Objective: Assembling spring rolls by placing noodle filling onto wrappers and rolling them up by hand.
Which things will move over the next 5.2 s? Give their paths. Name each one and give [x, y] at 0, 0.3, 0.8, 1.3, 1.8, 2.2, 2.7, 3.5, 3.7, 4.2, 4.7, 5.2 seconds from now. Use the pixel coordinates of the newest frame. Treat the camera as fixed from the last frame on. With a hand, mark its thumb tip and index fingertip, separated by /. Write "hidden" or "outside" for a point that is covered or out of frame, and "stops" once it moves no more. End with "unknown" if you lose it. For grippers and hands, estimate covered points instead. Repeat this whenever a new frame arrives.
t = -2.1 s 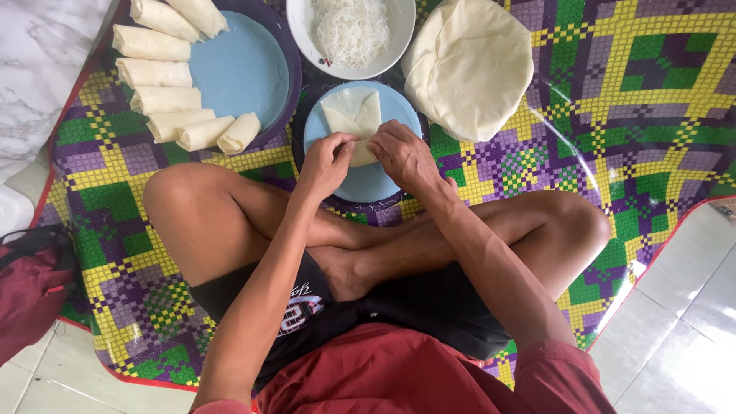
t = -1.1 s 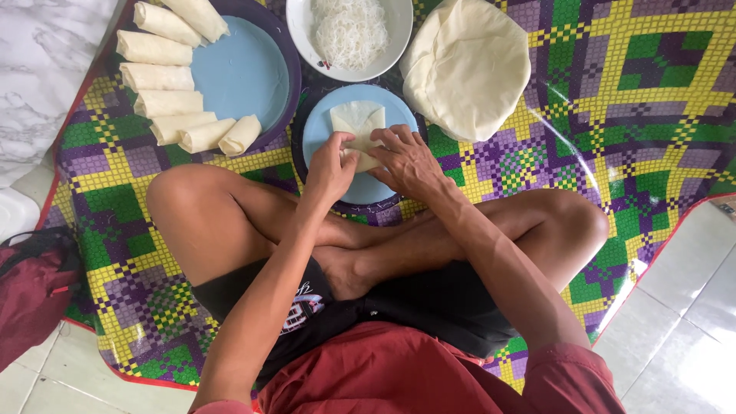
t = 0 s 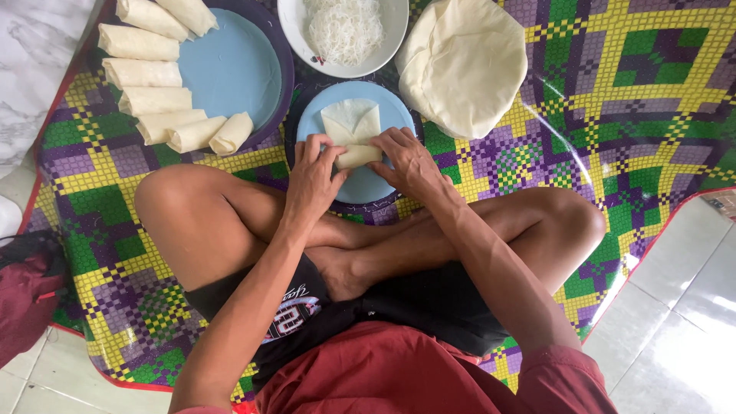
left hand: [350, 172]/[341, 155] [351, 173]/[342, 152] [353, 164]/[349, 152] [349, 159]/[341, 149] [341, 152]/[340, 133] [349, 158]/[342, 140] [342, 140]/[336, 134] [341, 128]/[329, 134] [344, 132]/[336, 138] [339, 142]/[330, 133] [336, 135]/[331, 128] [338, 136]/[330, 141]
right hand: [370, 162]/[370, 145] [370, 164]/[372, 150] [366, 165]/[365, 152] [365, 160]/[366, 145] [371, 154]/[372, 134] [371, 148]/[372, 137] [376, 143]/[381, 136] [380, 134]/[386, 125] [381, 136]/[384, 136] [384, 145]/[390, 131] [383, 133]/[384, 126] [377, 141]/[387, 132]

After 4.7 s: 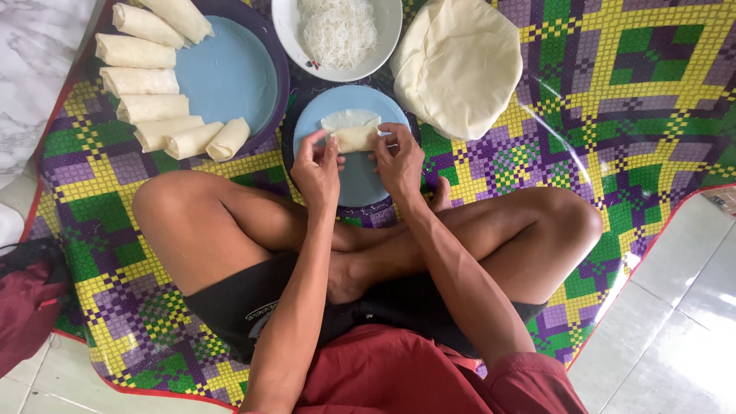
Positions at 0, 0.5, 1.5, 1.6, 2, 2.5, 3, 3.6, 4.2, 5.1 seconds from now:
left hand: [331, 139]/[326, 132] [333, 140]/[325, 145] [332, 142]/[328, 145] [333, 139]/[323, 136] [327, 143]/[318, 137] [324, 135]/[318, 132] [327, 132]/[321, 132] [326, 131]/[309, 115] [337, 150]/[336, 127] [328, 141]/[310, 126]
right hand: [378, 136]/[379, 129] [371, 145]/[382, 135] [373, 156]/[374, 138] [369, 147]/[372, 131] [374, 141]/[374, 128] [371, 136]/[379, 127] [374, 134]/[378, 127] [353, 145]/[346, 128] [366, 158]/[364, 115] [373, 139]/[376, 126]

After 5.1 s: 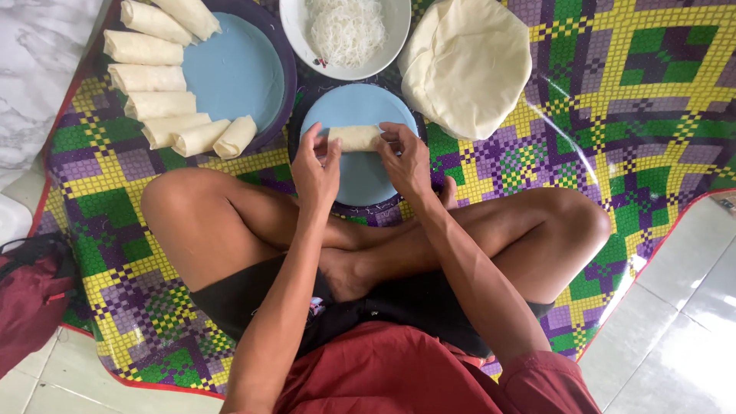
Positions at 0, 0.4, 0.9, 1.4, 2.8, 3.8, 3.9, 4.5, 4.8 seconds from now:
pale spring roll: [354, 138] [354, 139] [354, 143] [362, 142] [372, 152] [370, 150] [371, 150] [364, 152] [365, 158]
left hand: [335, 140]/[318, 125] [331, 137]/[319, 123] [344, 155]/[347, 135] [340, 139]/[334, 131] [361, 137]/[357, 119] [346, 143]/[345, 136] [345, 142]/[341, 135] [352, 159]/[343, 134] [353, 169]/[346, 146]
right hand: [380, 139]/[383, 125] [383, 143]/[388, 122] [367, 154]/[358, 136] [371, 159]/[374, 128] [373, 154]/[391, 131] [391, 161]/[392, 134] [392, 160]/[394, 132] [370, 162]/[371, 131] [366, 170]/[369, 155]

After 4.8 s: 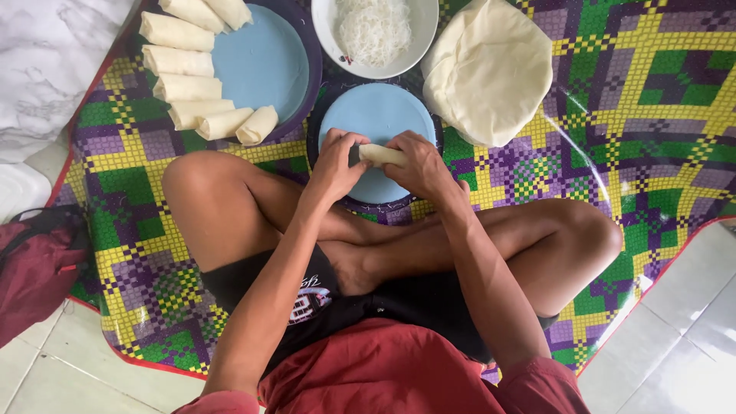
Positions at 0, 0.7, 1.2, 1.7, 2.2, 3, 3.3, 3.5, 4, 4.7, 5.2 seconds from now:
pale spring roll: [383, 155] [313, 119] [279, 118] stops
left hand: [370, 164]/[366, 142] [309, 136]/[299, 127] [272, 121]/[276, 134] [273, 117]/[275, 133] [275, 120]/[275, 133] [306, 128]/[302, 141] [354, 124]/[353, 114] [363, 133]/[356, 112] [423, 162]/[424, 133] [452, 198]/[456, 165] [395, 149]/[390, 117]
right hand: [383, 167]/[388, 152] [321, 108]/[323, 89] [279, 101]/[284, 97] [296, 103]/[296, 82] [293, 103]/[300, 99] [325, 85]/[326, 96] [392, 146]/[387, 134] [409, 161]/[404, 148] [455, 152]/[446, 127] [452, 123]/[434, 127] [457, 127]/[445, 129]

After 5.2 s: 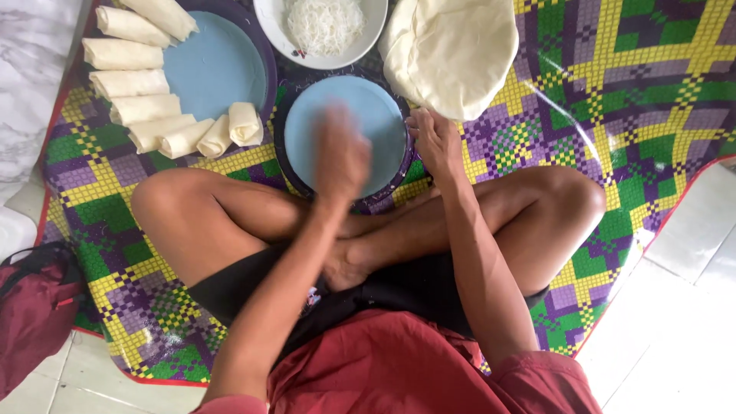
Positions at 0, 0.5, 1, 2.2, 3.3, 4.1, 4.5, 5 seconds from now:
thin round spring roll wrapper: hidden hidden hidden hidden hidden [454, 37] [454, 41] [419, 83]
left hand: [361, 140]/[351, 107] [320, 128]/[306, 98] [321, 123]/[307, 95] [331, 132]/[320, 102] [318, 125]/[300, 101] [381, 112]/[378, 90] [381, 113]/[378, 93] [350, 91]/[372, 93]
right hand: [420, 107]/[411, 110] [371, 118]/[374, 87] [375, 133]/[383, 100] [408, 133]/[397, 120] [410, 141]/[408, 127] [431, 97]/[427, 100] [433, 96]/[428, 103] [394, 127]/[388, 134]

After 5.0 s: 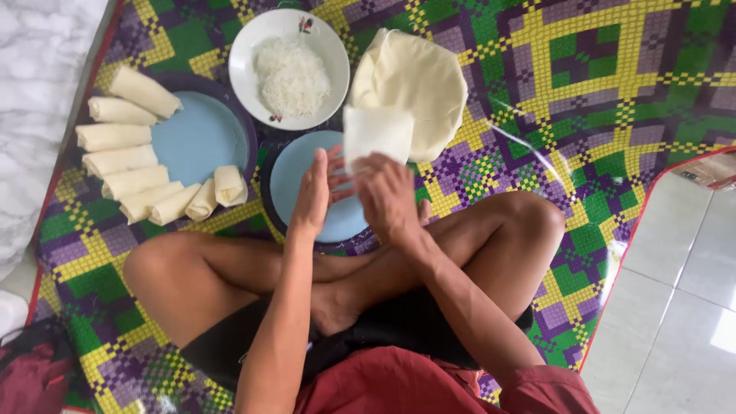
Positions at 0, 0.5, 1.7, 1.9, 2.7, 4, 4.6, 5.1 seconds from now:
thin round spring roll wrapper: [377, 138] [309, 212] [272, 153] [265, 149] [277, 160] [315, 206] [331, 189] [316, 189]
left hand: [319, 150]/[341, 147] [323, 194]/[323, 208] [263, 128]/[253, 97] [251, 128]/[240, 95] [263, 135]/[257, 103] [293, 187]/[278, 143] [305, 180]/[283, 153] [300, 198]/[284, 179]
right hand: [360, 178]/[356, 184] [350, 192]/[312, 147] [333, 204]/[323, 208] [309, 196]/[298, 198] [338, 209]/[333, 178] [358, 175]/[352, 152] [371, 161]/[369, 157] [341, 174]/[346, 177]

